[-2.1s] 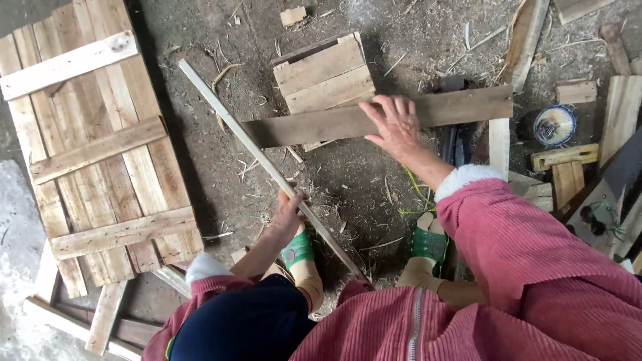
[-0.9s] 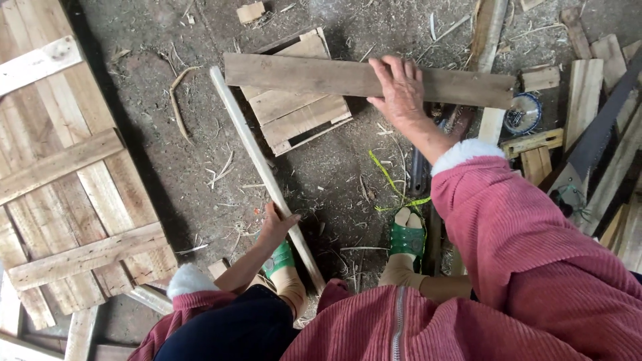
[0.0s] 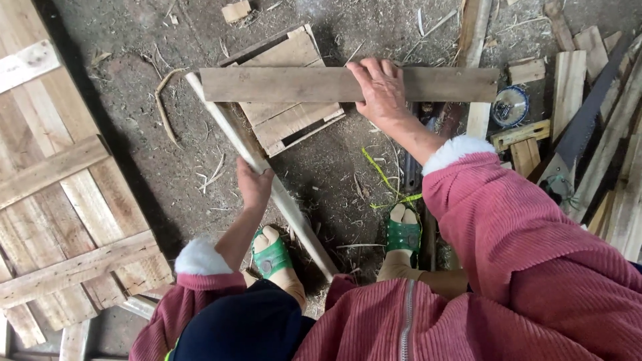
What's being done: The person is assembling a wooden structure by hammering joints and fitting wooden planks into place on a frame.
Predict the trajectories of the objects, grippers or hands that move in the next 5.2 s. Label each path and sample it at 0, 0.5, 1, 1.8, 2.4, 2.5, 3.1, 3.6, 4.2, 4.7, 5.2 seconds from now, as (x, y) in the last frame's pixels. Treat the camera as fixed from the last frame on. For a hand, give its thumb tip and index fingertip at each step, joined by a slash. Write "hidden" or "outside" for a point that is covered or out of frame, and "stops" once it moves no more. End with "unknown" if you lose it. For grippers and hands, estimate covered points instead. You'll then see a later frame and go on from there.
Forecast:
wide grey-brown plank: (349, 84) (342, 78) (355, 78) (361, 86) stops
long pale wooden slat: (264, 175) (274, 175) (264, 169) (275, 173) (283, 183) (281, 180) (279, 179) (282, 179) (274, 184) (273, 188) (268, 187)
long pale wooden slat: (476, 126) (476, 126) (476, 126) (476, 126) (499, 176) (497, 180) (511, 172) (500, 106) stops
left hand: (269, 173)/(251, 158) (285, 175)/(253, 145) (273, 168)/(245, 133) (288, 175)/(262, 138) (280, 174)/(249, 137) (285, 173)/(250, 142) (278, 162)/(258, 125) (282, 158)/(261, 128) (278, 172)/(257, 147) (276, 170)/(253, 146) (270, 173)/(247, 151)
right hand: (359, 103)/(348, 62) (366, 97)/(353, 56) (378, 97)/(366, 59) (494, 151)/(505, 158) (459, 192)/(474, 175) (463, 192)/(478, 173) (491, 182)/(501, 160) (419, 118)/(411, 87) (344, 104)/(331, 63) (348, 107)/(336, 68) (348, 108)/(336, 67)

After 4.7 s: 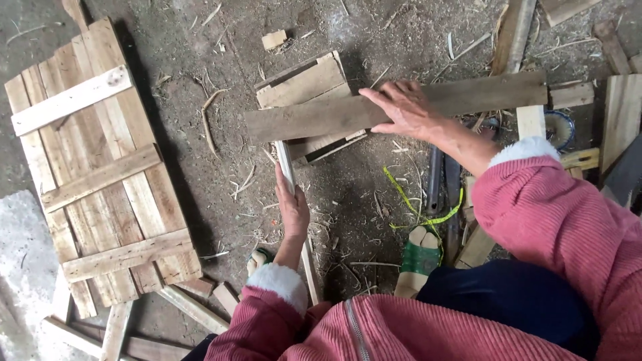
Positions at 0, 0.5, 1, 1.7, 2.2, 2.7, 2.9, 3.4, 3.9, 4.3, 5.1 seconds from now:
blue-rimmed bowl of nails: (557, 129) (557, 129) (557, 129) (557, 129) (557, 129) (546, 134) (558, 133) (581, 128) stops
left hand: (300, 185)/(279, 162) (296, 188)/(274, 167) (294, 190)/(272, 166) (289, 165)/(266, 141) (284, 159)/(264, 132) (282, 157)/(261, 131) (282, 156)/(260, 132) (282, 158)/(259, 131) (286, 160)/(262, 134) (284, 160)/(267, 137) (287, 163)/(268, 140)
right hand: (374, 128)/(363, 89) (375, 129)/(363, 89) (377, 128)/(364, 89) (381, 127)/(369, 87) (415, 100)/(417, 69) (558, 132)/(563, 135) (577, 137)/(578, 135) (578, 129)/(596, 124) (441, 125)/(424, 76) (456, 119)/(434, 77) (456, 117)/(433, 75)

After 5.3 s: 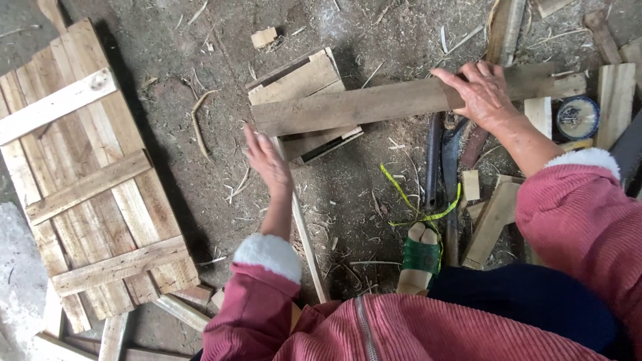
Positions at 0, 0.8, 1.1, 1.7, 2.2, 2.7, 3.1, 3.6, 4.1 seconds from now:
wide grey-brown plank: (403, 99) (396, 98) (398, 90) (396, 89) (395, 88) (399, 89) (397, 89) (396, 89) (392, 85)
long pale wooden slat: (539, 120) (535, 161) (539, 156) (536, 155) (536, 168) stops
left hand: (264, 134)/(247, 123) (263, 117)/(255, 105) (264, 118)/(255, 107) (264, 118)/(253, 106) (266, 118)/(252, 107) (266, 118)/(252, 107) (264, 119)/(253, 105) (266, 118)/(253, 107) (264, 115)/(253, 101)
right hand: (456, 111)/(432, 68) (533, 158)/(546, 143) (535, 143)/(548, 125) (532, 142)/(542, 120) (561, 125)/(569, 112) (561, 125)/(574, 119) (570, 119)/(572, 118) (576, 114)/(581, 108) (537, 73)/(540, 62)

